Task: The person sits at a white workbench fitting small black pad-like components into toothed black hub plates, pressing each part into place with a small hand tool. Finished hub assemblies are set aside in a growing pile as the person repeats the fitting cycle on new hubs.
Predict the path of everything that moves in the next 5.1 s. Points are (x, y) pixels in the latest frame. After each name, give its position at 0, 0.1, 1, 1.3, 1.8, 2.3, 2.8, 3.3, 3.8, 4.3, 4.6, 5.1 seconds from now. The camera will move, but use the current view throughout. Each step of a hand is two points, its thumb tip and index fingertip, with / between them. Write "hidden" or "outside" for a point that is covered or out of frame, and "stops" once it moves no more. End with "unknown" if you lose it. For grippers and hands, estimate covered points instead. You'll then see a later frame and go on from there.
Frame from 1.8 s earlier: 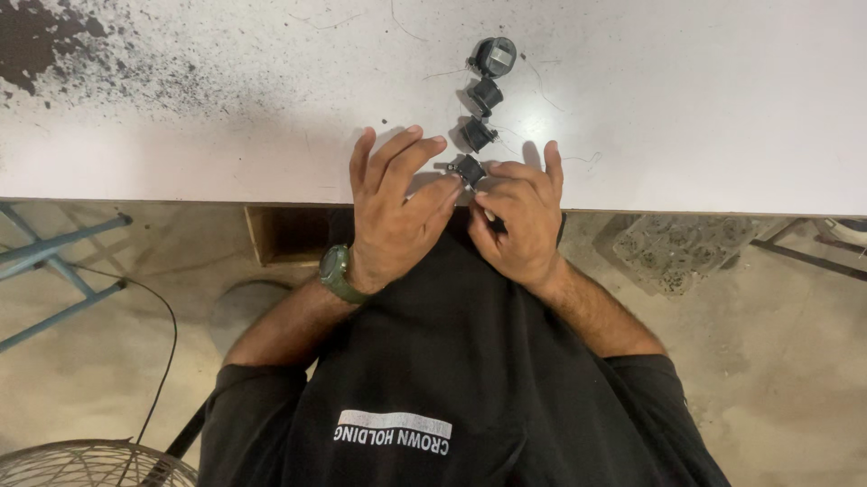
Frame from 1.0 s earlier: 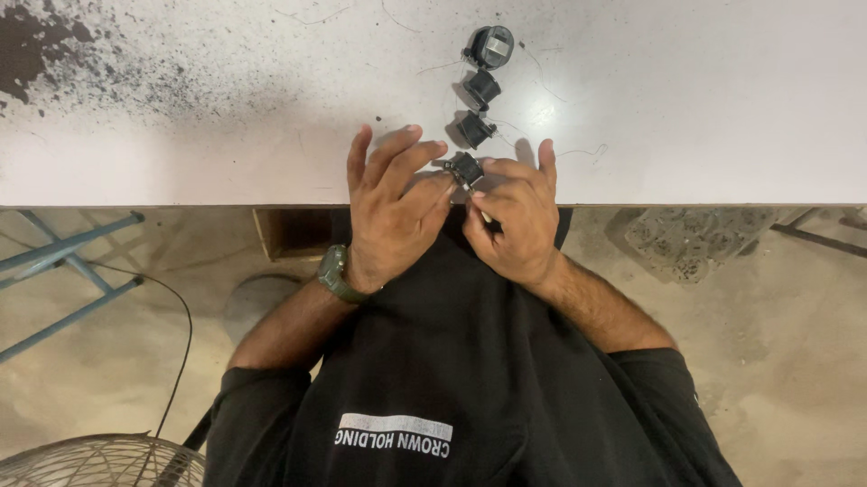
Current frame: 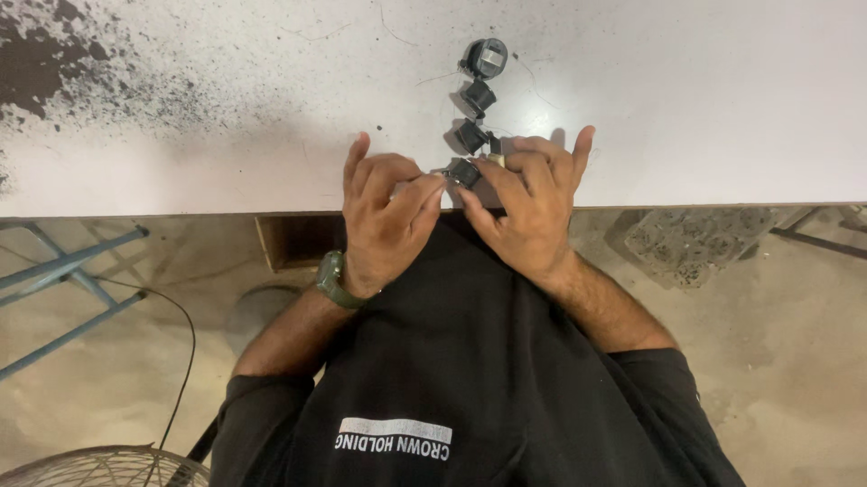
small thread snips: (496, 154) (494, 159) (476, 217) (479, 221) (585, 159) (481, 154) (494, 156) (494, 155) (484, 214) (485, 215) (484, 216) (472, 201)
small black coil bobbin: (463, 172) (462, 177) (469, 186) (469, 185) (586, 122) (652, 86) stops
small black coil bobbin: (470, 137) (470, 137) (470, 137) (470, 137) (463, 135) (460, 184) (468, 180) (468, 176) stops
left hand: (438, 184)/(437, 177) (436, 187)/(434, 181) (448, 199)/(438, 196) (448, 202)/(441, 200) (482, 152)/(445, 129) (448, 201)/(454, 170) (450, 203)/(449, 190) (448, 201)/(451, 189) (449, 190)/(447, 185) (450, 192)/(449, 192) (454, 187)/(451, 188) (451, 187)/(451, 184)
right hand: (459, 189)/(480, 164) (459, 194)/(479, 169) (476, 217)/(484, 213) (475, 213)/(479, 211) (574, 167)/(583, 160) (462, 202)/(467, 163) (468, 198)/(481, 167) (466, 195)/(485, 167) (478, 210)/(485, 204) (472, 200)/(476, 199) stops

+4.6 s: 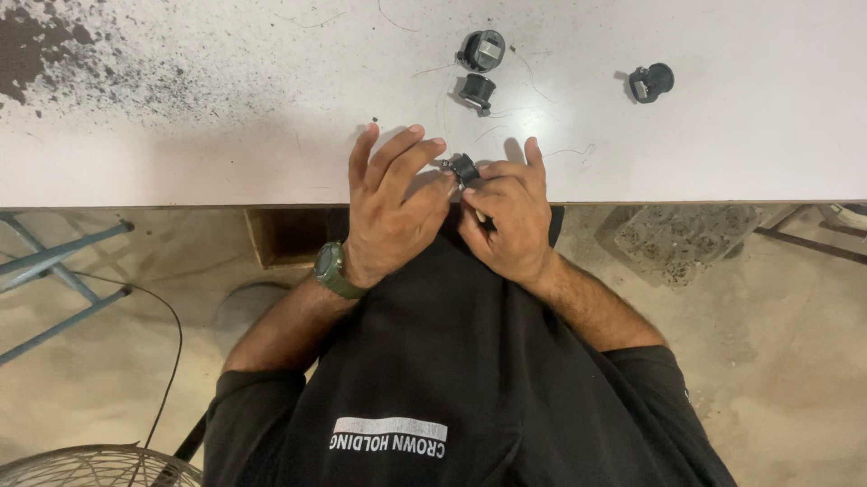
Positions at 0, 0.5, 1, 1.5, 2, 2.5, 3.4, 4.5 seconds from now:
small thread snips: (478, 212) (466, 197) (511, 161) (485, 152) (480, 157) (490, 198) (485, 207) (456, 136)
small black coil bobbin: (462, 169) (461, 168) (461, 165) (458, 171) (452, 178) (470, 180) (480, 177) (607, 73)
small black coil bobbin: (477, 91) (477, 91) (477, 91) (477, 91) (477, 91) (477, 91) (477, 91) (428, 165)
left hand: (449, 183)/(446, 183) (446, 182)/(446, 179) (437, 178)/(429, 155) (432, 182)/(431, 181) (434, 183)/(432, 178) (448, 187)/(441, 181) (463, 178)/(459, 166) (408, 180)/(404, 118)
right hand: (467, 197)/(471, 198) (471, 196)/(470, 201) (488, 187)/(490, 172) (457, 189)/(474, 166) (453, 195)/(466, 170) (475, 205)/(482, 195) (485, 198)/(491, 195) (435, 187)/(443, 152)

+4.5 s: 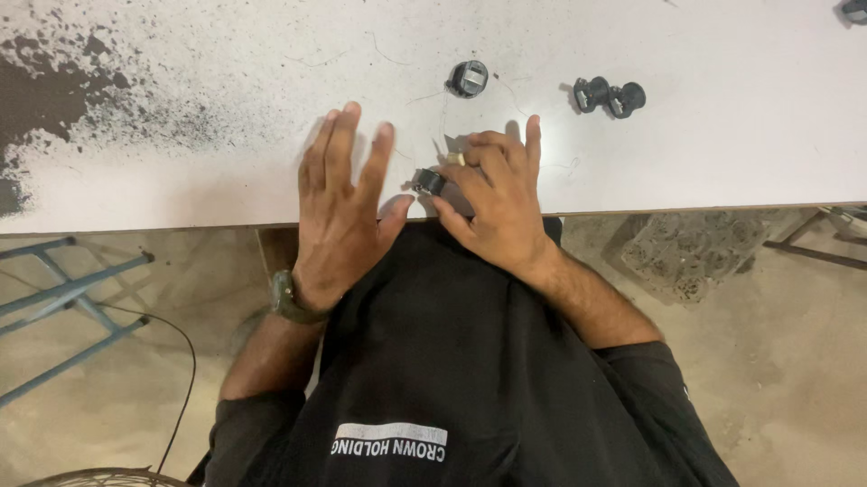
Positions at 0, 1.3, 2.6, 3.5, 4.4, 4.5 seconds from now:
small thread snips: (454, 156) (458, 222) (464, 156) (451, 168) (465, 224) (465, 224)
left hand: (410, 197)/(405, 140) (426, 200)/(424, 195) (416, 182)/(413, 172) (419, 198)/(417, 191) (430, 202)/(420, 197) (430, 201)/(420, 198)
right hand: (436, 204)/(442, 171) (446, 211)/(445, 208) (447, 200)/(450, 168) (435, 209)/(441, 179) (457, 213)/(456, 210) (455, 211)/(454, 210)

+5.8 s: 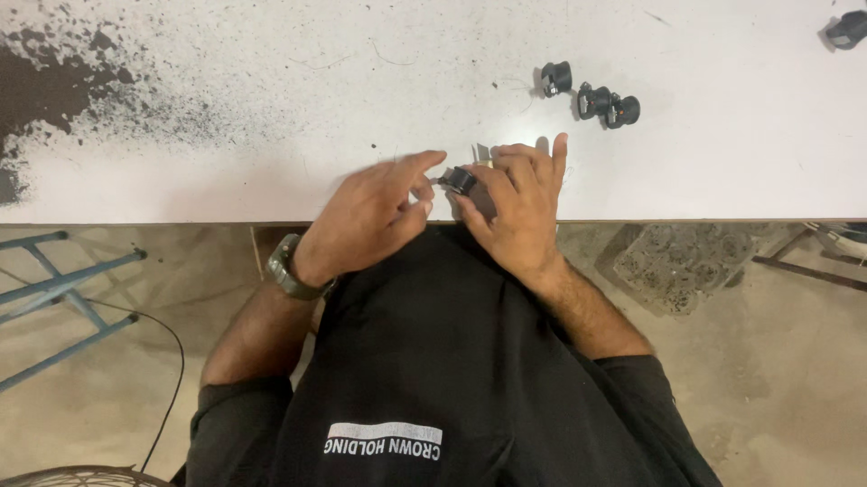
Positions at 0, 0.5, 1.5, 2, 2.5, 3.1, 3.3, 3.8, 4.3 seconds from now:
small thread snips: (482, 160) (485, 167) (470, 220) (464, 221) (456, 216) (463, 218) (485, 170) (471, 166) (470, 167)
left hand: (431, 201)/(444, 152) (440, 212)/(445, 196) (432, 203)/(427, 201) (441, 203)/(433, 206) (427, 202)/(426, 198) (427, 199)/(421, 190) (429, 200)/(411, 178) (424, 206)/(416, 189) (426, 203)/(419, 197)
right hand: (459, 199)/(470, 167) (459, 206)/(470, 177) (461, 213)/(463, 205) (453, 215)/(458, 210) (457, 220)/(460, 219) (462, 208)/(459, 208) (477, 199)/(467, 179) (448, 204)/(459, 177) (448, 204)/(461, 180)

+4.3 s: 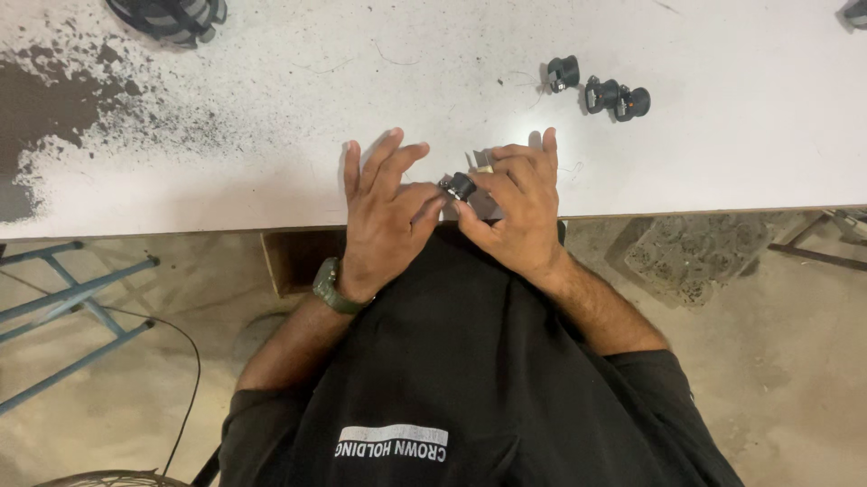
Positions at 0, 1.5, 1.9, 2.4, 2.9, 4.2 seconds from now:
small thread snips: (481, 165) (476, 172) (473, 174) (476, 172) (482, 166) (520, 157)
small black coil bobbin: (458, 187) (452, 192) (449, 194) (454, 192) (456, 190) (691, 93)
left hand: (437, 203)/(430, 197) (425, 200)/(424, 194) (438, 207)/(437, 179) (426, 197)/(426, 197) (435, 195)/(427, 195) unknown
right hand: (459, 203)/(472, 178) (451, 210)/(464, 185) (451, 215)/(462, 186) (450, 211)/(464, 187) (464, 210)/(473, 182) (520, 189)/(515, 176)

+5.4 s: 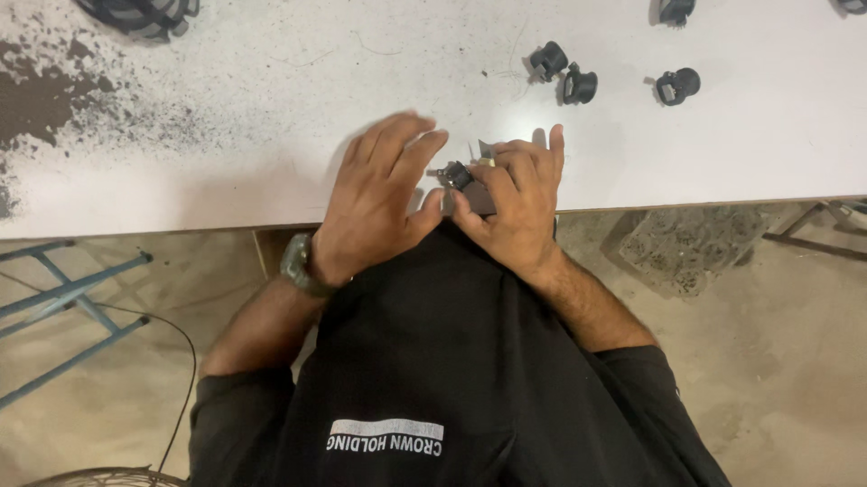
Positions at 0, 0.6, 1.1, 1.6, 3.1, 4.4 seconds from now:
small thread snips: (485, 157) (498, 174) (475, 211) (475, 212) (474, 148) (472, 210)
left hand: (436, 194)/(438, 156) (440, 208)/(430, 192) (444, 187)/(439, 184) (451, 184)/(445, 186) (432, 177)/(429, 169) (441, 189)/(432, 187)
right hand: (458, 195)/(474, 170) (474, 194)/(479, 180) (466, 200)/(470, 193) (467, 202)/(468, 196) (453, 194)/(458, 159) (470, 211)/(476, 203)

